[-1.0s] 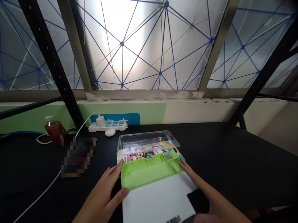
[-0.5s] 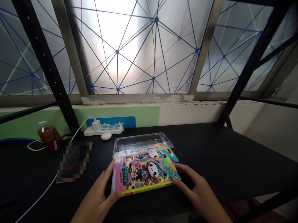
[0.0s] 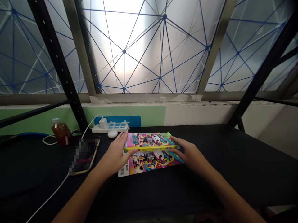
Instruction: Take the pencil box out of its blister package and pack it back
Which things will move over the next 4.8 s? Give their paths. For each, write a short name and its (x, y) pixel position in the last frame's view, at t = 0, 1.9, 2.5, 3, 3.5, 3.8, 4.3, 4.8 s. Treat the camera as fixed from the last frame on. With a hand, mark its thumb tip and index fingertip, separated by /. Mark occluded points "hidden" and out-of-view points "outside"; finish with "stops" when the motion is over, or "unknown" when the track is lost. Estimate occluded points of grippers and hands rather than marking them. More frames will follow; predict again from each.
colorful cartoon pencil box: (150, 142) (135, 146) (135, 159) (135, 157) (139, 154) (142, 149) (136, 148) (129, 147)
printed cardboard backing card: (150, 159) hidden (188, 149) (190, 146) (186, 149) (179, 148) (156, 145) (162, 145)
clear plastic blister tray: hidden (137, 146) (135, 158) (136, 158) (140, 156) (140, 151) (119, 145) (129, 152)
left hand: (135, 150)/(128, 134) (134, 159)/(135, 139) (130, 171)/(134, 148) (131, 170)/(135, 147) (138, 166)/(141, 146) (144, 154)/(146, 139) (137, 143)/(139, 137) (127, 138)/(124, 132)

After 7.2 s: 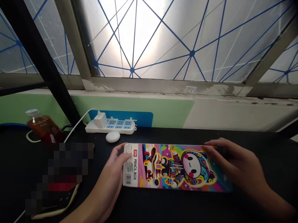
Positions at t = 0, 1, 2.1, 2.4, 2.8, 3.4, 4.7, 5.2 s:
colorful cartoon pencil box: hidden (163, 146) (171, 169) (171, 169) (172, 160) (171, 166) (153, 170) (160, 170)
printed cardboard backing card: (176, 166) (171, 161) (178, 183) (176, 163) (175, 151) (177, 169) (209, 169) (205, 211)
clear plastic blister tray: hidden (165, 143) (172, 171) (172, 168) (172, 159) (172, 166) (155, 172) (165, 169)
left hand: (131, 151)/(129, 144) (125, 147)/(127, 143) (141, 191)/(148, 151) (135, 186)/(158, 159) (141, 172)/(149, 147) (138, 173)/(146, 163) (151, 198)/(148, 160) (149, 183)/(145, 157)
right hand: (203, 148)/(205, 148) (197, 157)/(196, 150) (201, 182)/(188, 148) (199, 158)/(195, 135) (202, 159)/(207, 138) (200, 169)/(194, 153) (178, 196)/(167, 162) unknown

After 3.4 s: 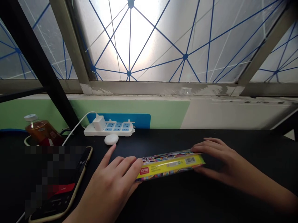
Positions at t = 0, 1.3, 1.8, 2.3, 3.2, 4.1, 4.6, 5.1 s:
colorful cartoon pencil box: (168, 166) (151, 170) (159, 167) (162, 167) (160, 165) (170, 213) (167, 222) outside
printed cardboard backing card: (170, 167) (199, 164) (193, 190) outside (169, 186) stops
clear plastic blister tray: (169, 165) (153, 173) (162, 170) (168, 170) (164, 165) stops
left hand: (136, 174)/(144, 164) (150, 198)/(146, 161) (147, 183)/(143, 158) (139, 172)/(143, 157) (144, 172)/(142, 153) (127, 221)/(152, 212) unknown
right hand: (197, 168)/(191, 152) (176, 196)/(165, 162) unknown

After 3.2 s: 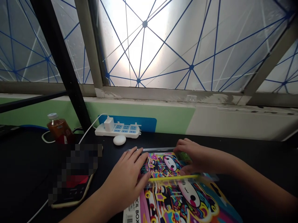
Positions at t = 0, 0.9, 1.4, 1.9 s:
colorful cartoon pencil box: (166, 167) (177, 205) (173, 216) outside
left hand: (150, 172)/(149, 155) (142, 205)/(162, 199) unknown
right hand: (180, 173)/(175, 156) (224, 205)/(207, 182) unknown

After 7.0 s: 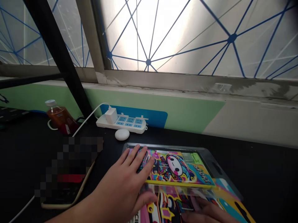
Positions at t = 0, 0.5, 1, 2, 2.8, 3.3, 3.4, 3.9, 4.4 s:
colorful cartoon pencil box: (171, 167) (159, 162) (157, 161) (163, 181) (170, 191) (180, 190) (178, 188) (169, 183) (165, 177)
printed cardboard backing card: hidden (205, 221) outside (283, 217) (257, 212) (253, 213) (258, 213) outside outside
clear plastic blister tray: (177, 170) (167, 164) (169, 167) (175, 191) (184, 202) (207, 216) (200, 210) (185, 197) (181, 191)
left hand: (156, 195)/(155, 158) (153, 191)/(148, 156) (150, 181)/(148, 156) (151, 193)/(152, 172) (167, 217)/(174, 187) (148, 174)/(151, 158) (146, 170)/(146, 152) (149, 180)/(149, 159) (145, 175)/(146, 156)

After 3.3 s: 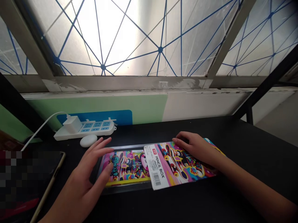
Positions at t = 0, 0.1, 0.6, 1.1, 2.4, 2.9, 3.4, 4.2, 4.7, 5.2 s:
colorful cartoon pencil box: (137, 166) (138, 166) (134, 166) (132, 163) (130, 163) (139, 175) (136, 163) (131, 147) (128, 172) (145, 171)
printed cardboard backing card: (185, 162) (188, 161) (204, 153) (205, 153) (200, 155) (186, 166) (161, 173) (135, 162) (128, 182) (155, 175)
clear plastic blister tray: (137, 169) (138, 169) (136, 168) (134, 165) (133, 165) (138, 178) (134, 163) (131, 145) (128, 171) (148, 172)
left hand: (110, 164)/(113, 150) (110, 161)/(111, 147) (116, 170)/(117, 154) (112, 168)/(115, 151) (110, 165)/(114, 150) (116, 192)/(124, 158) (116, 179)/(110, 143) (90, 152)/(102, 143) (87, 152)/(100, 153) (118, 202)/(126, 160)
right hand: (173, 138)/(176, 144) (175, 140)/(177, 143) (185, 136)/(187, 140) (186, 136)/(188, 140) (184, 135)/(188, 139) (168, 140)/(170, 145) (130, 151)/(135, 146) (151, 159)/(162, 146) (159, 172)/(157, 172) (154, 171)/(143, 158)

